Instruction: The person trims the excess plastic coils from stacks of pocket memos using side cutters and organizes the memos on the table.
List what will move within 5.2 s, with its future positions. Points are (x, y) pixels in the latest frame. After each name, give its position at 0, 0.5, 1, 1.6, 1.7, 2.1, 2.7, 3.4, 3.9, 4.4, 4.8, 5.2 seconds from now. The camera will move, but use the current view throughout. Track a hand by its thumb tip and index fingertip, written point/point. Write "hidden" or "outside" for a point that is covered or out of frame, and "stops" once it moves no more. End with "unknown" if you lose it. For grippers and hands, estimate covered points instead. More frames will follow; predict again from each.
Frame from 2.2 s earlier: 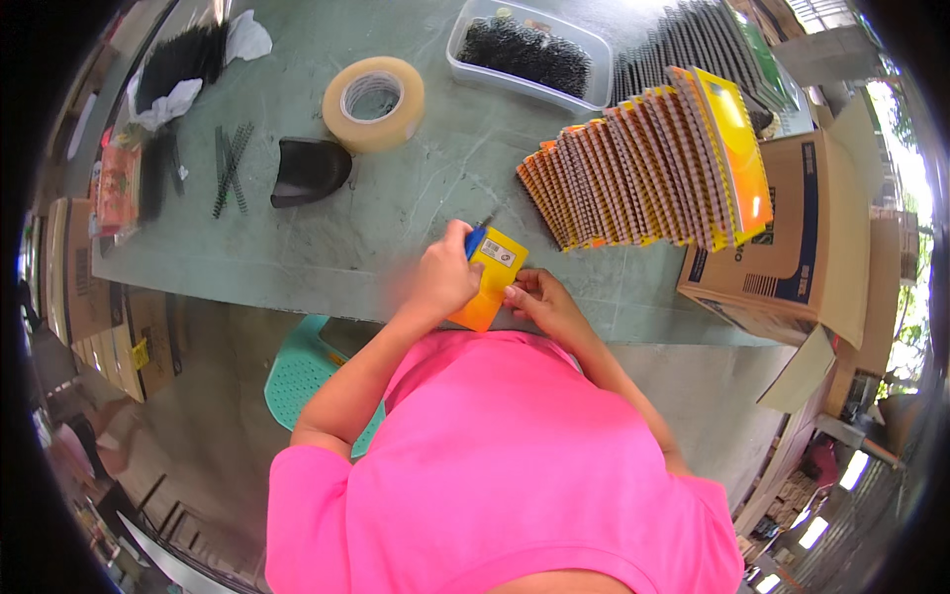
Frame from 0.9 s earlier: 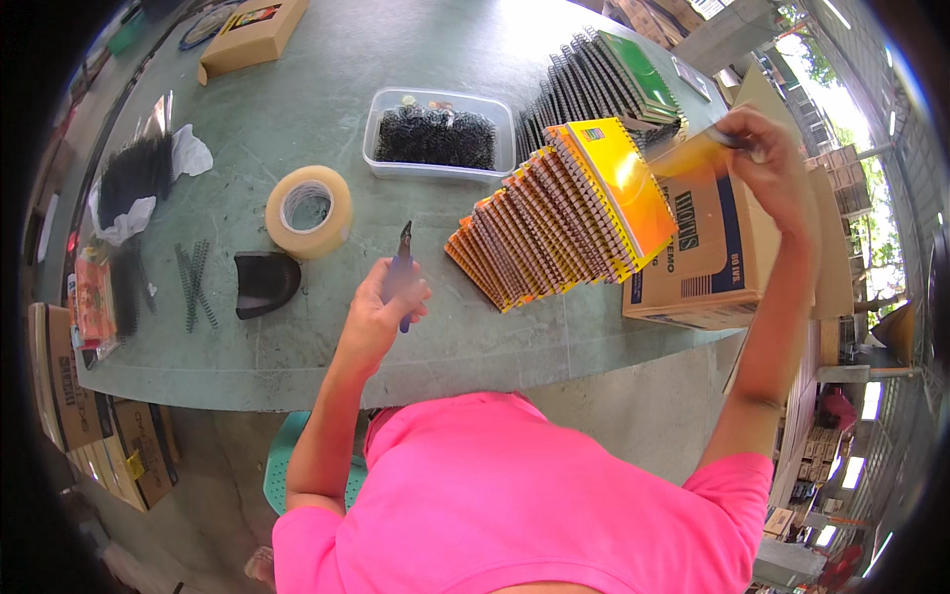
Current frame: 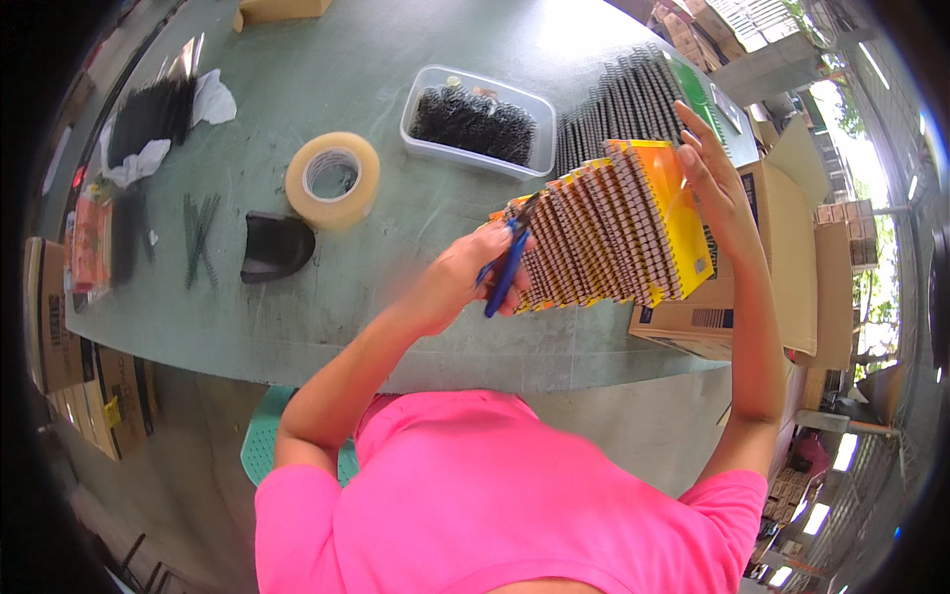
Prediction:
blue-handled side cutters: (511, 252) (536, 231) (541, 232) (535, 229) (536, 205) (525, 227) (547, 228) (549, 230) (554, 226) (549, 207) (564, 196) (566, 209)
left hand: (497, 227)/(525, 248) (534, 202)/(575, 240) (534, 205)/(582, 246) (538, 209)/(558, 238) (547, 216)/(547, 230) (528, 211)/(551, 241) (536, 202)/(584, 244) (544, 208)/(580, 245) (552, 207)/(574, 247) (554, 190)/(564, 224) (569, 186)/(574, 203) (564, 183)/(583, 231)
right hand: (680, 155)/(675, 113) (640, 148)/(624, 150) (651, 145)/(640, 125) (670, 169)/(639, 174) (669, 169)/(639, 174) (667, 145)/(657, 104) (631, 131)/(611, 154) (630, 134)/(612, 158) (626, 137)/(612, 157) (624, 183)/(617, 153) (620, 182)/(615, 155) (641, 144)/(615, 152)

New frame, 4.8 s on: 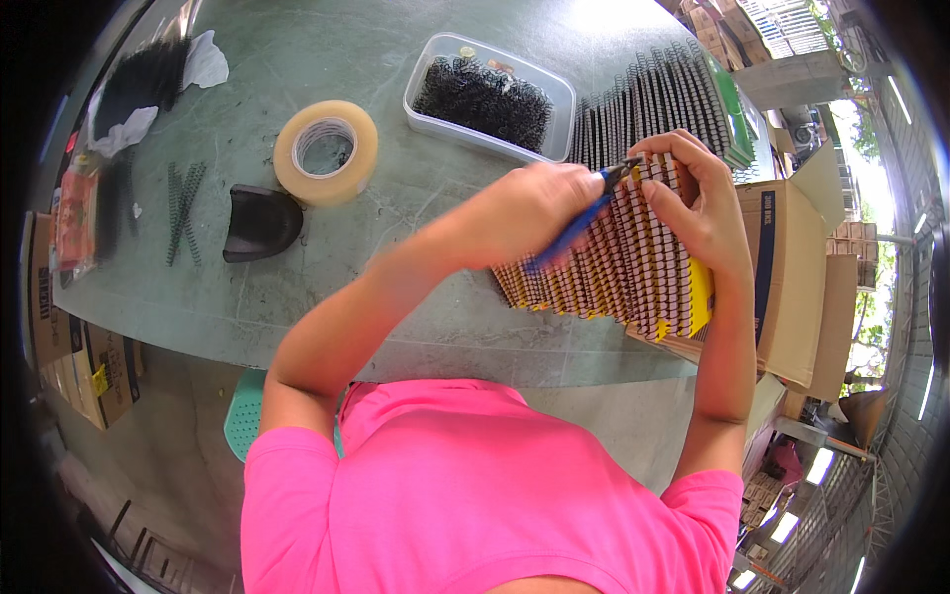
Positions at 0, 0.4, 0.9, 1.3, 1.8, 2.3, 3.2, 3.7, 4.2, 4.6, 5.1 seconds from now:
blue-handled side cutters: (591, 205) (594, 226) (611, 202) (607, 229) (606, 225) (435, 309) (419, 297) stops
yellow-orange pocket memo: (698, 272) (698, 272) (698, 272) (698, 272) (698, 272) (698, 272) (698, 272) (698, 272) (601, 236) (546, 46) outside
stack of yellow-orange pocket memos: (617, 255) (617, 255) (617, 255) (617, 255) (617, 255) (617, 255) (617, 255) (617, 255) (548, 228) (521, 97) (542, 36)
clear plastic tub of black coil scraps: (488, 99) (488, 99) (488, 99) (488, 99) (488, 99) (488, 99) (457, 75) (321, 46) (311, 42) stops
left hand: (592, 187)/(592, 202) (588, 185)/(600, 237) (599, 194)/(591, 208) (598, 179)/(606, 233) (594, 195)/(596, 221) (431, 316)/(425, 278) (424, 102)/(426, 97) (336, 100)/(340, 83) (485, 196)/(493, 198) (468, 82)/(478, 92) (489, 9)/(516, 36)
right hand: (647, 189)/(644, 157) (676, 152)/(645, 153) (669, 151)/(649, 154) (668, 144)/(647, 148) (663, 148)/(647, 151) (678, 144)/(674, 137) (530, 570)/(497, 534) (696, 343)/(679, 322) (546, 251)/(533, 241) (544, 135)/(524, 122) (576, 51)/(541, 38)

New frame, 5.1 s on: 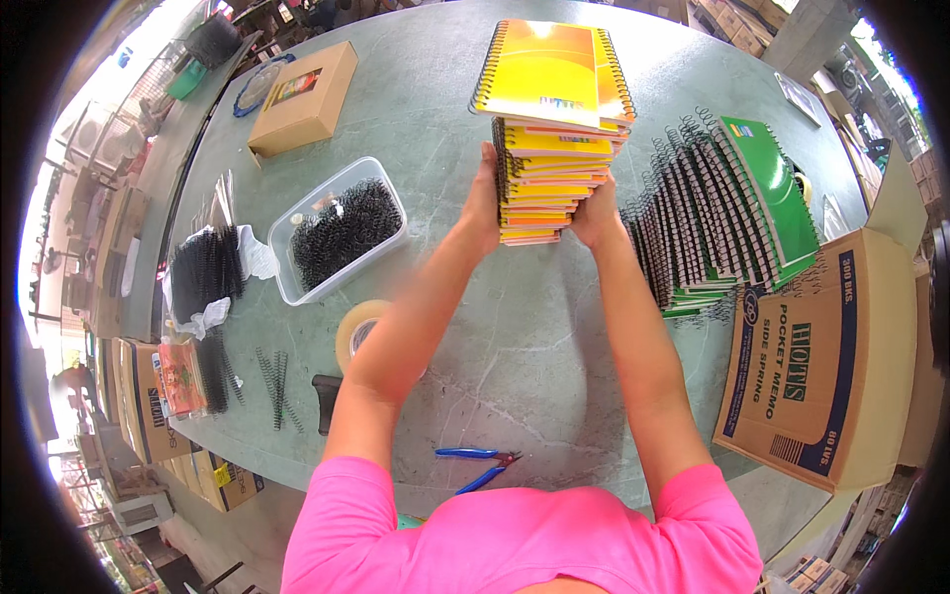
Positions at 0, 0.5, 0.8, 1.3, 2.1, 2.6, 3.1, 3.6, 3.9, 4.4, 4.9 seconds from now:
blue-handled side cutters: (487, 463) (487, 463) (487, 463) (487, 463) (487, 463) (487, 463) (487, 463) (487, 463) (487, 463) (474, 476) (468, 460)
stack of green pocket memos: (715, 215) (715, 215) (715, 215) (715, 215) (715, 215) (715, 215) (702, 227) (638, 333) (635, 346) (622, 405) (622, 405)
left hand: (481, 143)/(526, 154) (438, 39)/(472, 51) (469, 35)/(511, 42) (398, 68)/(423, 69) (613, 344)/(608, 335) (602, 226)/(593, 225) (609, 227)/(593, 218) (538, 357)/(521, 325) (545, 369)/(522, 335) (480, 472)/(488, 435) (495, 449)/(490, 423)
right hand: (592, 150)/(553, 146) (637, 67)/(574, 68) (596, 62)/(548, 68) (746, 269)/(755, 183) unknown

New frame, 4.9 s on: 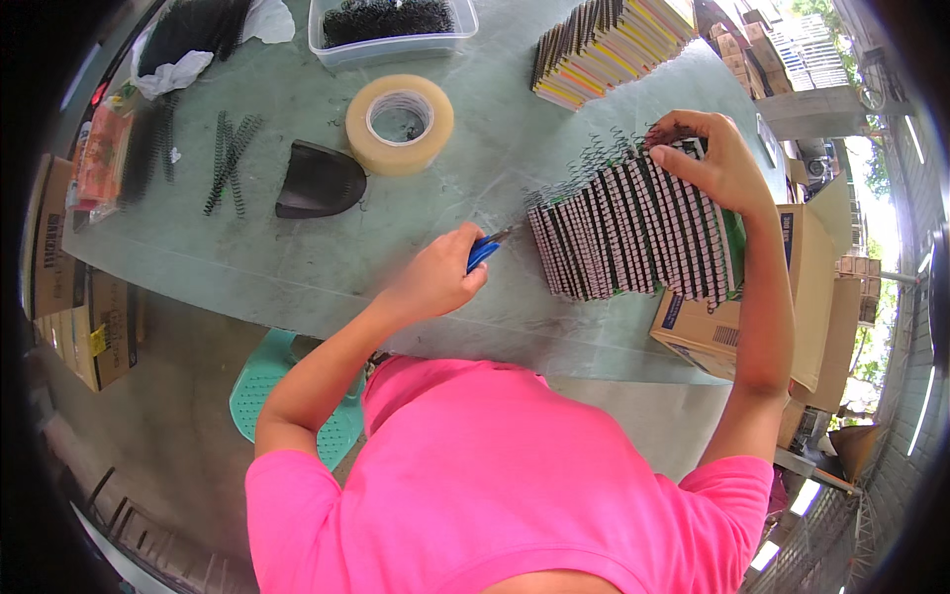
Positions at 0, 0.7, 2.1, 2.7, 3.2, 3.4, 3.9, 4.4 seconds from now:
blue-handled side cutters: (482, 249) (484, 229) (469, 199) (479, 199) (489, 210) (480, 211) stops
left hand: (478, 270)/(475, 243) (493, 248)/(486, 217) (492, 218)/(498, 189) (487, 218)/(491, 194) (498, 222)/(496, 209) (501, 218)/(496, 205) (503, 220)/(502, 200) (494, 224)/(498, 199)
right hand: (652, 161)/(651, 135) (614, 46)/(604, 72) (595, 95)/(608, 121) stops

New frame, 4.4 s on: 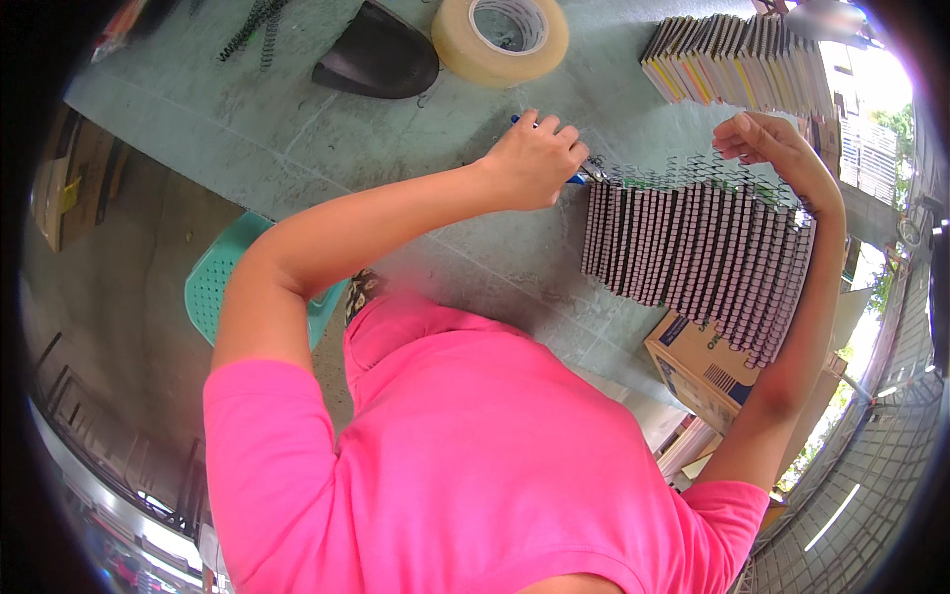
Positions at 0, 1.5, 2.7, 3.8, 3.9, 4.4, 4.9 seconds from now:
blue-handled side cutters: (572, 169) (582, 175) (591, 173) (597, 182) (606, 177) (604, 177) (622, 183)
left hand: (550, 178)/(566, 155) (555, 181)/(582, 156) (554, 180)/(582, 155) (563, 186)/(588, 162) (573, 182)/(601, 156) (571, 184)/(597, 160) (581, 188)/(603, 167)

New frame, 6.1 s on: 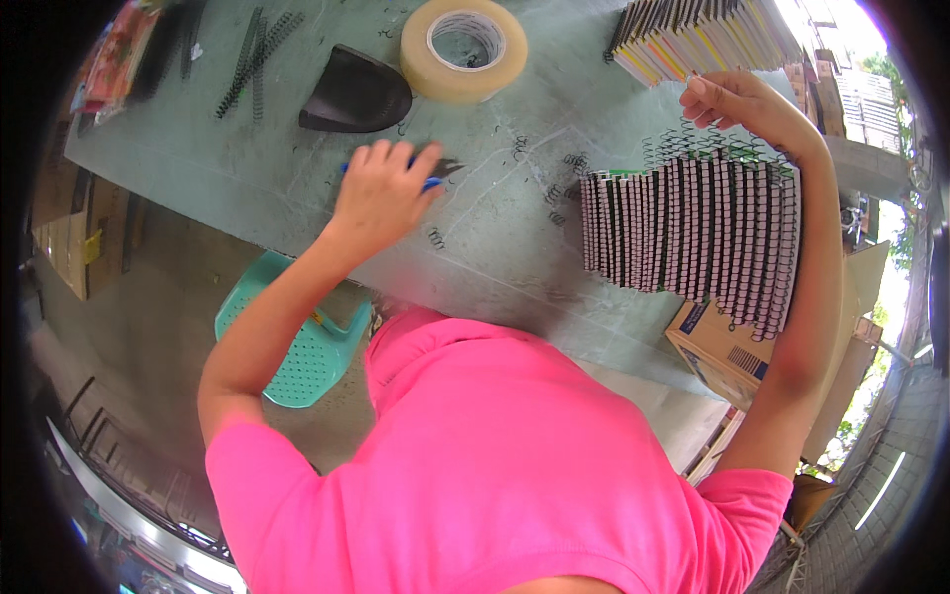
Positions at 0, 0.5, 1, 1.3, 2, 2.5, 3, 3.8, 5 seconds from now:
blue-handled side cutters: (419, 175) (389, 177) (389, 177) (389, 177) (389, 177) (389, 177) (389, 177) (389, 177) (607, 172)
bunch of black coil clippings: (555, 181) (542, 178) (546, 176) (538, 179) (524, 149) (584, 88) outside hidden hidden
left hand: (441, 200)/(442, 147) (559, 216)/(583, 172) (578, 187)/(572, 173) (571, 225)/(577, 183) (556, 174)/(567, 131) (593, 107)/(599, 97) outside outside (582, 185)/(598, 149)
right hand: (688, 82)/(687, 108) (688, 81)/(689, 108) (687, 86)/(686, 108) (688, 86)/(687, 108) (689, 93)/(691, 118) (692, 96)/(699, 125) (681, 92)/(689, 117) (690, 84)/(687, 105) (692, 82)/(681, 112)

